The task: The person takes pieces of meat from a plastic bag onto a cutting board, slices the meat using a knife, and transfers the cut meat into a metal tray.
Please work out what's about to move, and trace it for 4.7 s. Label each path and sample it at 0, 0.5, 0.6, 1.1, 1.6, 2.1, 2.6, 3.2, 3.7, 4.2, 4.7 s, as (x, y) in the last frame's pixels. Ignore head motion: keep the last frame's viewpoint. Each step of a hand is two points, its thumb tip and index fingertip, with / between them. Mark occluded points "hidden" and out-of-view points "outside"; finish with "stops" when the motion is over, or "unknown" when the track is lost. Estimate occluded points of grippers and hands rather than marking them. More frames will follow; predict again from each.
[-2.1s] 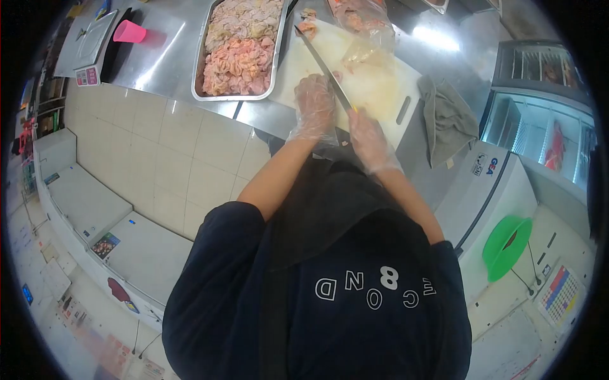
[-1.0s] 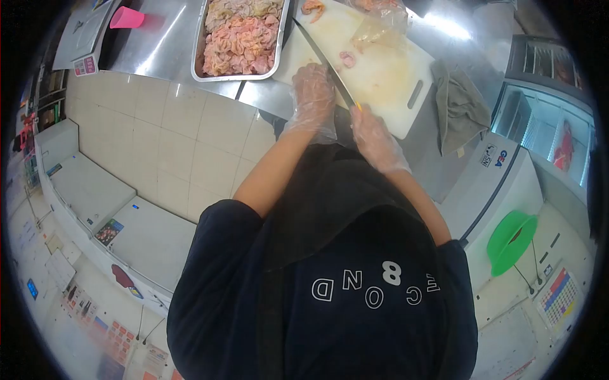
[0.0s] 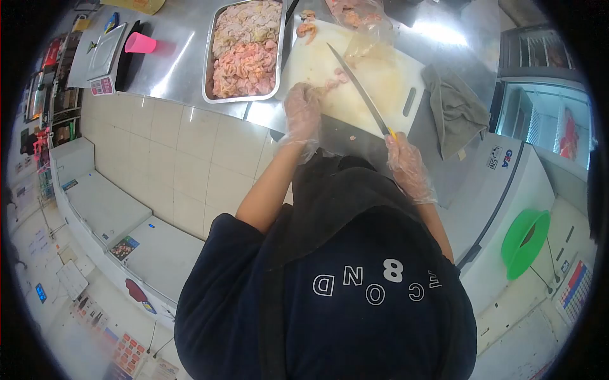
long knife with yellow handle: (370, 104) (354, 118) (349, 117) (360, 95) (402, 113) (398, 103) (391, 104) (388, 108) (367, 117) (362, 111) (328, 71)
clear plastic meat bag with orange label: (362, 21) (362, 21) (362, 21) (362, 21) outside (367, 3) (364, 18) stops
raw pink meat piece: (332, 83) (325, 85) (319, 84) (253, 63) hidden hidden hidden hidden hidden hidden hidden
raw pink meat piece: hidden hidden hidden hidden hidden (345, 20) (329, 84) (342, 68) (329, 86) stops
left hand: (312, 92)/(311, 88) (329, 89)/(321, 82) (321, 82)/(316, 82) (278, 54)/(274, 51) (373, 16)/(375, 9) (341, 13)/(348, 20) (308, 70)/(304, 70) (346, 71)/(339, 77) (325, 91)/(316, 94) (320, 84)/(313, 75) (335, 83)/(332, 80)
right hand: (389, 138)/(394, 143) (380, 147)/(382, 151) (377, 147)/(378, 149) (381, 135)/(382, 137) (404, 147)/(408, 151) (402, 142)/(405, 146) (397, 146)/(401, 145) (393, 149)/(398, 147) (385, 153)/(392, 151) (386, 147)/(391, 150) (344, 98)/(350, 103)

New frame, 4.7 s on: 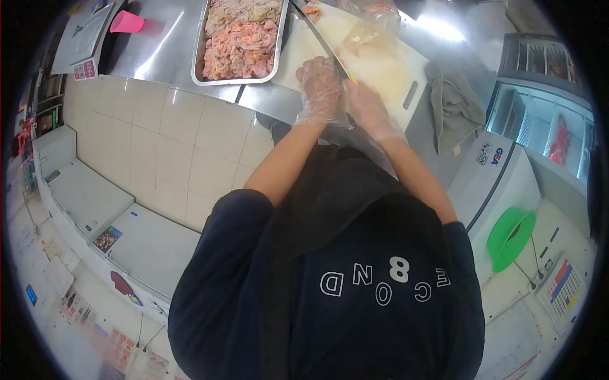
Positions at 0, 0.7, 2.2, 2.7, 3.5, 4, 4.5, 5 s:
long knife with yellow handle: (331, 57) (360, 108) (350, 99) (378, 99) (328, 48) (362, 100) (407, 111) (397, 118)
raw pink meat piece: (333, 68) (329, 78) (328, 86) (344, 77) (347, 64) (356, 60) (357, 61) (358, 80)
left hand: (337, 70)/(334, 66) (320, 75)/(317, 68) (323, 87)/(317, 85) (339, 78)/(331, 67) (335, 80)/(333, 77) (315, 62)/(313, 61) (359, 65)/(352, 53) (362, 83)/(343, 73)
right hand: (346, 87)/(351, 92) (385, 145)/(387, 146) (368, 143)/(369, 130) (398, 135)/(398, 144) (348, 84)/(346, 76) (389, 135)/(389, 140) (424, 153)/(422, 163) (416, 152)/(404, 168)

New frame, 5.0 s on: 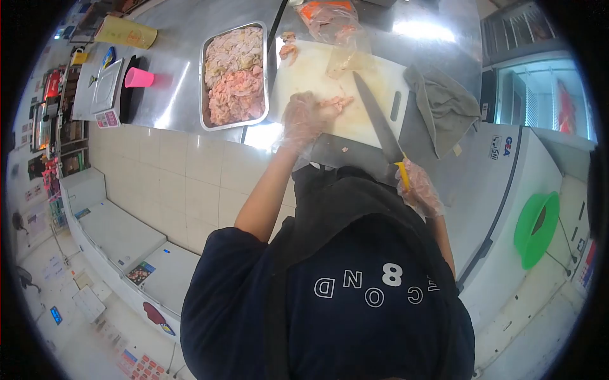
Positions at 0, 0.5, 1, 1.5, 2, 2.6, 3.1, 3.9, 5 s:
long knife with yellow handle: (383, 131) (328, 122) (273, 90) (396, 89) (403, 98) (399, 94) (395, 98) (389, 100) (376, 101)
raw pink meat piece: (335, 104) (299, 96) (212, 97) hidden hidden hidden hidden hidden hidden
raw pink meat piece: hidden hidden hidden hidden hidden hidden hidden (309, 43) (328, 85)
left hand: (340, 106)/(322, 101) (296, 97)/(291, 93) (222, 104)/(212, 98) (345, 36)/(345, 28) (349, 38)/(340, 19) (334, 39)/(330, 29) (343, 34)/(337, 25) (331, 33)/(323, 37) (319, 99)/(320, 109)
right hand: (407, 160)/(400, 178) (358, 148)/(358, 153) (312, 120)/(318, 103) (406, 142)/(411, 138) (408, 143)/(411, 141) (406, 146)/(411, 141) (403, 148)/(407, 143) (398, 145)/(400, 138) (385, 153)/(386, 146)

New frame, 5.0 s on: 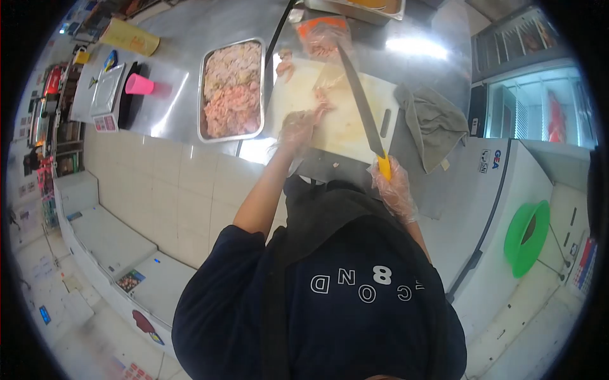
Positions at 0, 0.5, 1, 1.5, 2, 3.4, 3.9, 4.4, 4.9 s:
long knife with yellow handle: (366, 119) (339, 131) (385, 121) (373, 130) (344, 136) (343, 145) (327, 119) (334, 150) (341, 138)
raw pink meat piece: (322, 103) (307, 115) (318, 103) (331, 116) (330, 118) (323, 120) (333, 118) (330, 119) (313, 120)
left hand: (312, 116)/(313, 125) (306, 119)/(290, 121) (321, 93)/(326, 98) (331, 123)/(325, 115) (331, 118)/(328, 115) (317, 124)/(313, 115) (325, 122)/(323, 116) (323, 124)/(320, 118) (316, 112)/(310, 114)
right hand: (374, 168)/(375, 162) (361, 165)/(368, 166) (392, 150)/(393, 154) (386, 167)/(387, 170) (360, 168)/(366, 174) (350, 185)/(352, 191) (325, 155)/(335, 155) (343, 187)/(345, 192) (347, 177)/(349, 173)

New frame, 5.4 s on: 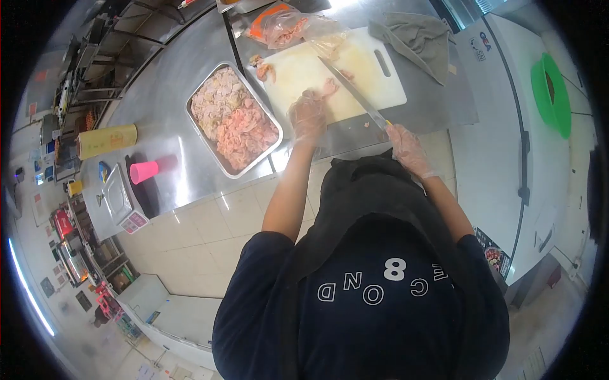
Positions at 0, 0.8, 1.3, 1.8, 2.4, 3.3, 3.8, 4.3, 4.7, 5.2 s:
long knife with yellow handle: (364, 103) (308, 78) (363, 105) (355, 103) (318, 79) (346, 99) (321, 82) (378, 93) (350, 112) (321, 118)
raw pink meat piece: (327, 89) (325, 88) (320, 92) (329, 95) (339, 81) (333, 93) (340, 83) (341, 83) (325, 96) (284, 110)
left hand: (321, 99)/(313, 97) (322, 96)/(317, 96) (325, 98)/(323, 98) (320, 106)/(310, 100) (331, 96)/(328, 95) (317, 98)/(312, 100) (335, 100)/(331, 96) (307, 111)/(303, 107) (327, 99)/(320, 90) (287, 114)/(280, 102)
right hand: (388, 129)/(392, 134) (333, 106)/(335, 104) (390, 134)/(397, 141) (389, 138)/(395, 144) (340, 104)/(346, 106) (378, 124)/(384, 129) (343, 106)/(351, 110) (403, 130)/(402, 128) (380, 136)/(381, 138) (360, 141)/(359, 136)

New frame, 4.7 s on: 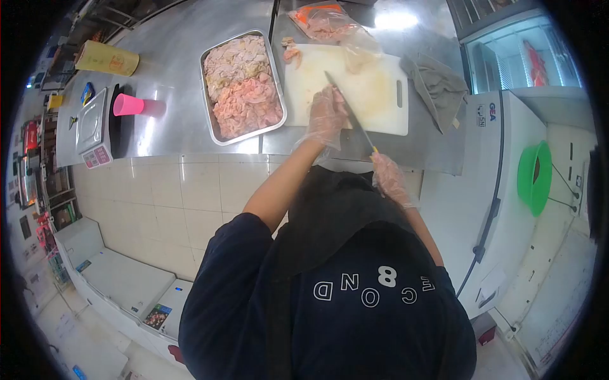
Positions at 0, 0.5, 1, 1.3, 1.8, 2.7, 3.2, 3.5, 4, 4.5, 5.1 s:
long knife with yellow handle: (356, 123) (330, 118) (311, 94) (347, 92) (419, 85) (419, 93) (404, 96) (372, 114) (369, 118) (375, 114) (377, 117)
raw pink meat piece: (340, 101) (300, 97) (228, 108) hidden hidden hidden hidden hidden hidden hidden hidden
raw pink meat piece: hidden hidden hidden hidden hidden (326, 32) (343, 91) (333, 98) (330, 98) (337, 97) (335, 100)
left hand: (340, 104)/(337, 94) (300, 102)/(299, 89) (247, 101)/(227, 97) (265, 90)/(248, 88) (333, 30)/(326, 27) (328, 20)/(332, 23) (344, 85)/(339, 87) (331, 93)/(320, 97) (321, 99)/(313, 101) (336, 103)/(331, 95) (331, 115)/(324, 118)
right hand: (376, 155)/(373, 158) (359, 153)/(357, 148) (344, 121)/(345, 131) (381, 125)/(379, 132) (435, 120)/(429, 124) (429, 127)/(423, 132) (420, 133)/(415, 134) (400, 140)/(400, 140) stops

